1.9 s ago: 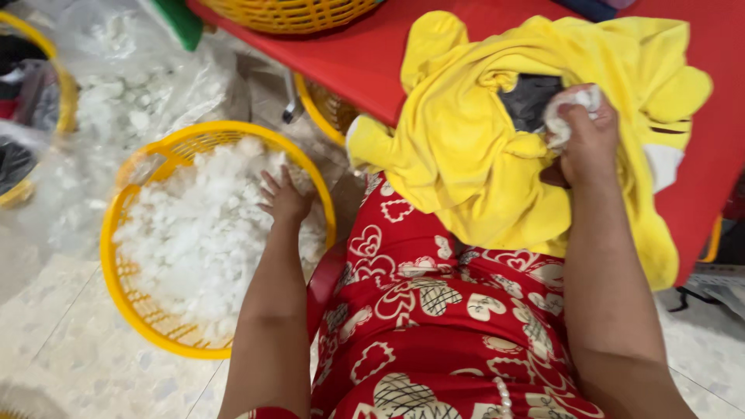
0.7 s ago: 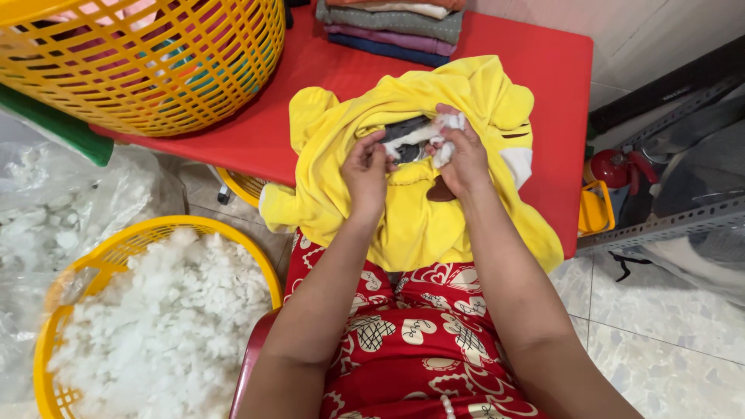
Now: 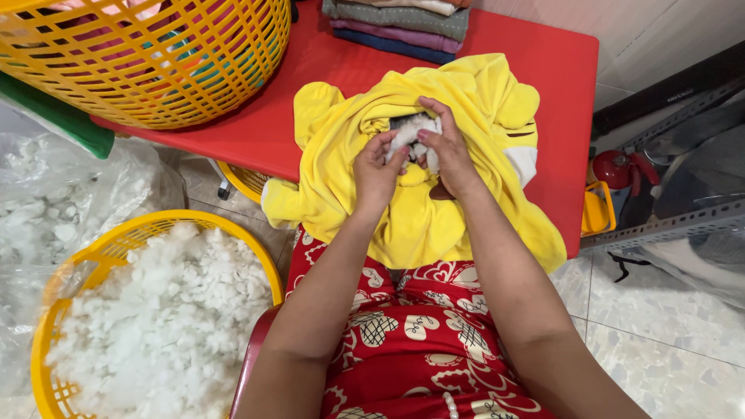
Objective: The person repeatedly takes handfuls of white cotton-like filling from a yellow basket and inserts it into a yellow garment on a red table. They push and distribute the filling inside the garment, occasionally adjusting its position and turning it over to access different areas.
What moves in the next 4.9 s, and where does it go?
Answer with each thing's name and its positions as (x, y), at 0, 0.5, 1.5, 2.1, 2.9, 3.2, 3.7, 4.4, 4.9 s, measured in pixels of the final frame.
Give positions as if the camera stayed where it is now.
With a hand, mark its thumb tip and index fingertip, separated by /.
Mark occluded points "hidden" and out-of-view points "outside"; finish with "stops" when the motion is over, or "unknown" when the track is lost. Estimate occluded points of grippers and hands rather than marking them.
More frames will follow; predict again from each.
handful of white filling: (414, 137) (412, 145) (393, 153) hidden hidden hidden hidden hidden hidden
left hand: (407, 149)/(400, 131) (398, 147)/(399, 136) (376, 152)/(376, 149) (212, 299)/(204, 276) (227, 274)/(215, 263) (206, 279)/(204, 277) (224, 286)/(217, 274) (203, 277)/(199, 279) (234, 282)/(214, 266)
right hand: (422, 140)/(422, 109) (409, 167)/(402, 117) (396, 149)/(401, 143) (242, 274)/(230, 271) (238, 288)/(208, 256) (241, 272)/(207, 259) (256, 283)/(214, 265) (226, 273)/(221, 269) (250, 278)/(224, 259)

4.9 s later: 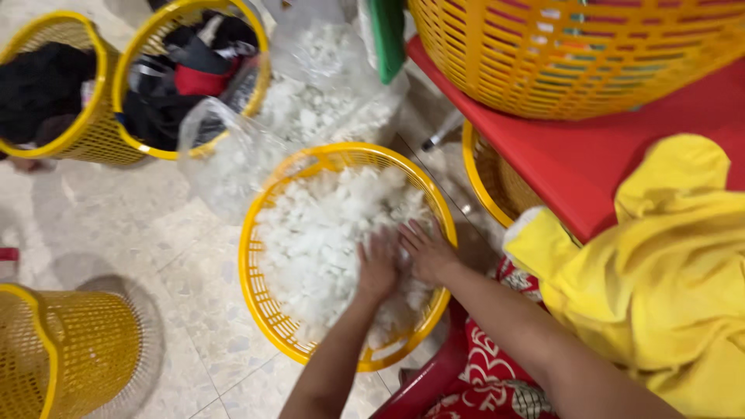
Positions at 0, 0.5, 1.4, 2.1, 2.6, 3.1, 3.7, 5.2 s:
yellow plush garment: (663, 285) (663, 285) (671, 305) (669, 303) (679, 315) (667, 298) (665, 287) (664, 286)
left hand: (397, 259)/(391, 234) (390, 261)/(377, 227) (710, 278)/outside (726, 250)/outside outside outside outside/(742, 225) outside
right hand: (414, 267)/(402, 235) (398, 272)/(395, 222) outside outside outside outside (727, 280)/(744, 273) outside

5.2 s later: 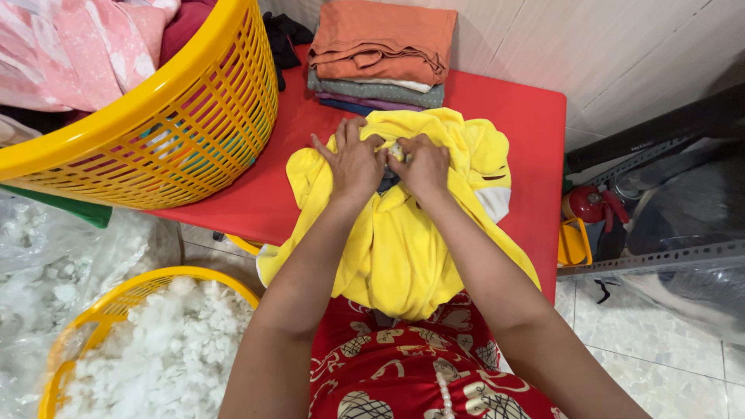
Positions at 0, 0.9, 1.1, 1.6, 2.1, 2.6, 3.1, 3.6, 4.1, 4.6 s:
yellow plush garment: (402, 212) (394, 212) (397, 221) (390, 223) (415, 211) (422, 206) (413, 200) (391, 198) (393, 208) (390, 203)
small tuft of white filling: (395, 151) (348, 193) (257, 240) hidden hidden hidden hidden hidden hidden hidden
left hand: (384, 154)/(380, 147) (351, 189)/(357, 176) (260, 244)/(263, 231) (266, 275)/(229, 247) (383, 243)/(379, 213) (367, 152)/(360, 125) (351, 155)/(330, 107) (274, 156)/(271, 144) (349, 196)/(331, 175) (348, 192)/(324, 164)
right hand: (391, 158)/(398, 148) (382, 197)/(378, 176) (395, 199)/(388, 182) (390, 256)/(389, 214) (450, 240)/(449, 224) (466, 130)/(472, 95) (397, 169)/(404, 144) (388, 176)/(389, 166) (376, 167)/(375, 139) (416, 128)/(420, 113)

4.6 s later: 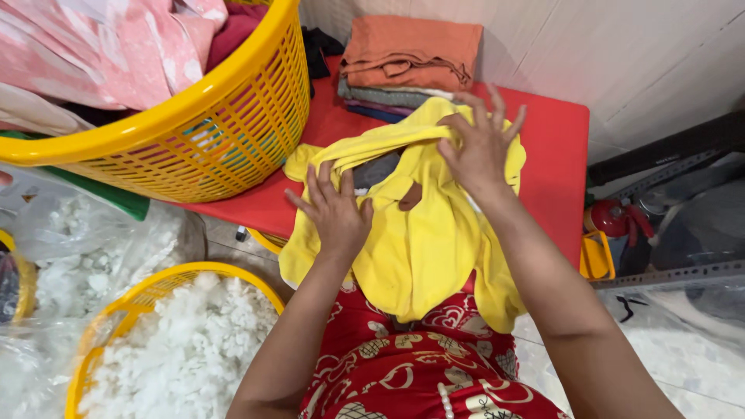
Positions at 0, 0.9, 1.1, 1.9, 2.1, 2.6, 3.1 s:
yellow plush garment: (410, 212) (440, 217) (439, 220) (439, 202) (435, 198) (451, 185) (436, 188)
left hand: (370, 200)/(348, 171) (370, 223)/(372, 208) (386, 177)/(378, 159) (426, 120)/(404, 79) (404, 223)/(397, 155) (367, 150)/(357, 151) (369, 251)/(349, 210)
right hand: (440, 140)/(444, 126) (604, 179)/(621, 167) (596, 164)/(622, 141) (556, 119)/(571, 91) (487, 223)/(517, 182) (606, 126)/(603, 119) (452, 282)/(450, 236)

